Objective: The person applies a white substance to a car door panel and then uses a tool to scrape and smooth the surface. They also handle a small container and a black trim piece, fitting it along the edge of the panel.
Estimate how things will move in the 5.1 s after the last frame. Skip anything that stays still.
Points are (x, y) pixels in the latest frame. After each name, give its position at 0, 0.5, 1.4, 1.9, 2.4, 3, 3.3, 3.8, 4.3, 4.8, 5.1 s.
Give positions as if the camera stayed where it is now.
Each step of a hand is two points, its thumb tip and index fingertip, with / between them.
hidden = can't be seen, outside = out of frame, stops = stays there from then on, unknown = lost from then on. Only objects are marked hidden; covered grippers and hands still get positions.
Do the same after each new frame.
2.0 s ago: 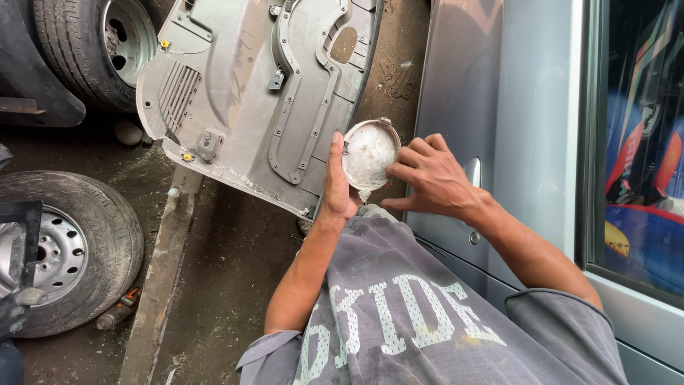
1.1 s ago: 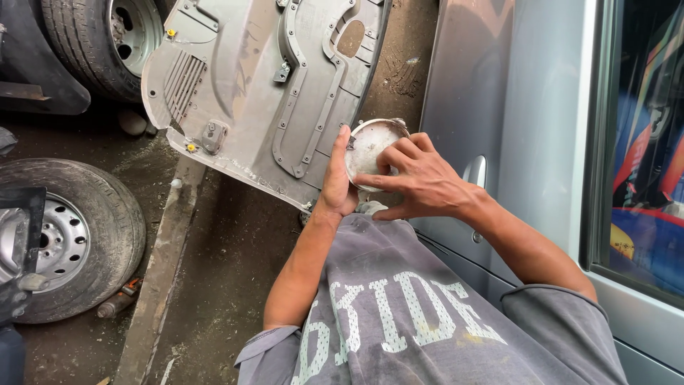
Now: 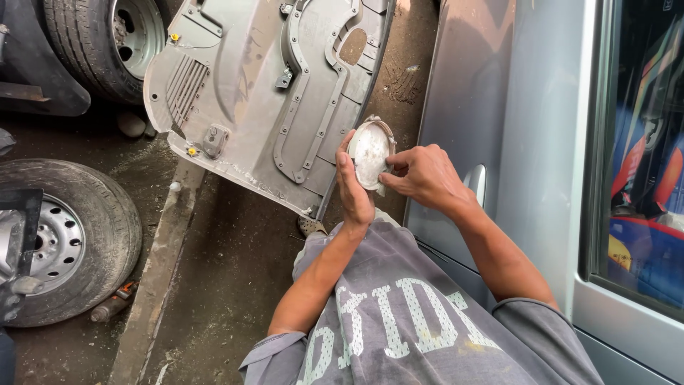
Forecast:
round dish of white powder: (371, 155) (363, 155) (364, 137) (374, 113) (367, 102) (363, 78) (358, 50) (356, 51) (355, 53) stops
left hand: (336, 157)/(353, 131) (332, 157)/(345, 134) (334, 141)/(346, 117) (344, 119)/(354, 97) (336, 106)/(348, 85) (329, 75)/(357, 63) (329, 58)/(347, 42) (332, 65)/(343, 47) (333, 70)/(342, 49) stops
right hand: (383, 176)/(390, 167) (378, 172)/(381, 166) (384, 153)/(384, 151) (395, 126)/(401, 128) (388, 113)/(396, 113) (393, 43)/(395, 53) (380, 24)/(384, 25) (372, 34)/(377, 33) (371, 35)/(381, 31) (370, 31)/(382, 28) (371, 29)/(377, 34)

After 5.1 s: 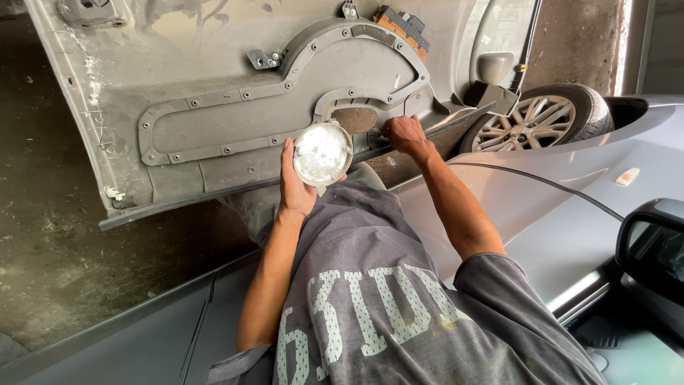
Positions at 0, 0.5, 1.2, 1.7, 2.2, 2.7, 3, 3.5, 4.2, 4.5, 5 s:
round dish of white powder: (322, 154) (323, 153) (337, 142) (366, 136) (367, 136) (384, 132) (381, 126) (331, 127) stops
left hand: (285, 140)/(323, 132) (285, 140)/(323, 131) (299, 126)/(333, 117) (341, 123)/(359, 105) (341, 125)/(358, 105) (357, 123)/(373, 104) (353, 116)/(367, 97) (295, 119)/(318, 98) stops
right hand: (386, 127)/(384, 135) (388, 128)/(389, 132) (392, 130)/(392, 124) (370, 164)/(379, 154) (369, 165)/(378, 160) (387, 156)/(394, 161) (387, 151)/(394, 150) (389, 130)/(392, 132) (383, 128)/(389, 130) (389, 125)/(387, 132) (381, 133)/(384, 132)

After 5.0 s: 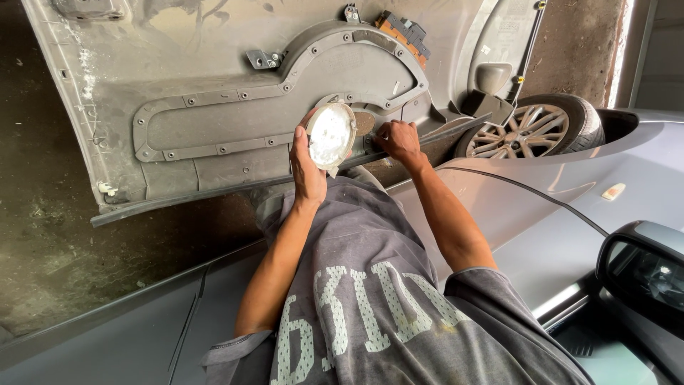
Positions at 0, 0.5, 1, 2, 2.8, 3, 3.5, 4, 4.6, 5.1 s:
round dish of white powder: (330, 136) (330, 134) (331, 133) (329, 133) (325, 130) (322, 128) (320, 128) stops
left hand: (295, 130)/(318, 110) (294, 129)/(317, 109) (295, 126)/(318, 107) (293, 126)/(316, 107) (289, 124)/(313, 105) (286, 124)/(309, 104) (283, 123)/(306, 104) stops

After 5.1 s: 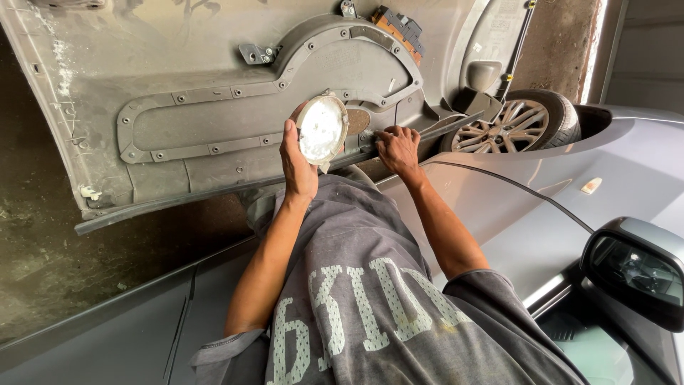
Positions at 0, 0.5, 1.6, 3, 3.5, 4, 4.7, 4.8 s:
round dish of white powder: (322, 128) (324, 130) (60, 144) outside outside outside stops
small white glue bottle: hidden hidden outside outside outside (263, 169) (395, 167) (400, 162)
left hand: (285, 123)/(309, 102) (287, 121)/(312, 102) outside/(26, 126) outside outside (70, 37)/(77, 24) outside outside
right hand: (380, 141)/(379, 133) (399, 132)/(410, 138) (33, 148)/(37, 131) outside outside/(26, 91) (250, 162)/(269, 163) (371, 164)/(372, 167) (374, 159)/(375, 165)

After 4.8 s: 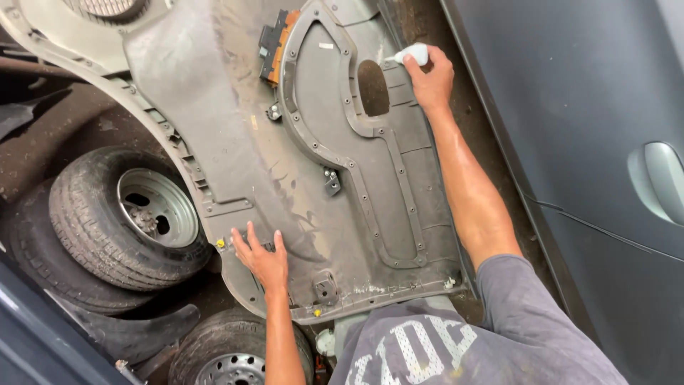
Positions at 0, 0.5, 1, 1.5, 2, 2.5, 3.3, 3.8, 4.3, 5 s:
small white glue bottle: (413, 55) (410, 44) (410, 46) (410, 43) (410, 42) (409, 43) (409, 39) (408, 42) (408, 41) (408, 47)
right hand: (409, 57)/(415, 50) (401, 49)/(410, 40) (399, 51)/(409, 41) (400, 50)/(408, 40) (400, 47)/(409, 37) (399, 49)/(408, 39) (399, 46)/(408, 34) (399, 48)/(407, 38) (399, 46)/(407, 34) (399, 53)/(406, 41)

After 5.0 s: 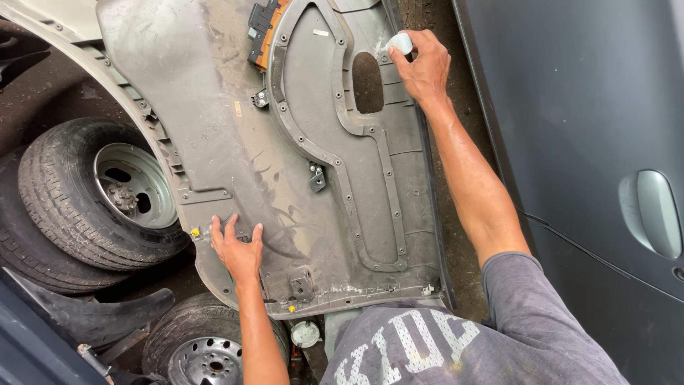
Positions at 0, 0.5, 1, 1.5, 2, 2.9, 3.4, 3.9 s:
small white glue bottle: (400, 44) (429, 59) (387, 273) outside (285, 339) (291, 316) stops
left hand: (261, 228)/(236, 216) (259, 228)/(234, 216) (306, 336)/(289, 323) outside (290, 337)/(282, 333) (296, 317)/(287, 313) (292, 350)/(261, 350) (303, 375)/(277, 379)
right hand: (391, 49)/(400, 37) (428, 64)/(430, 55) (391, 287)/(391, 270) outside (360, 351)/(358, 340) (374, 355)/(374, 346) (396, 358)/(396, 348) (491, 331)/(501, 334)

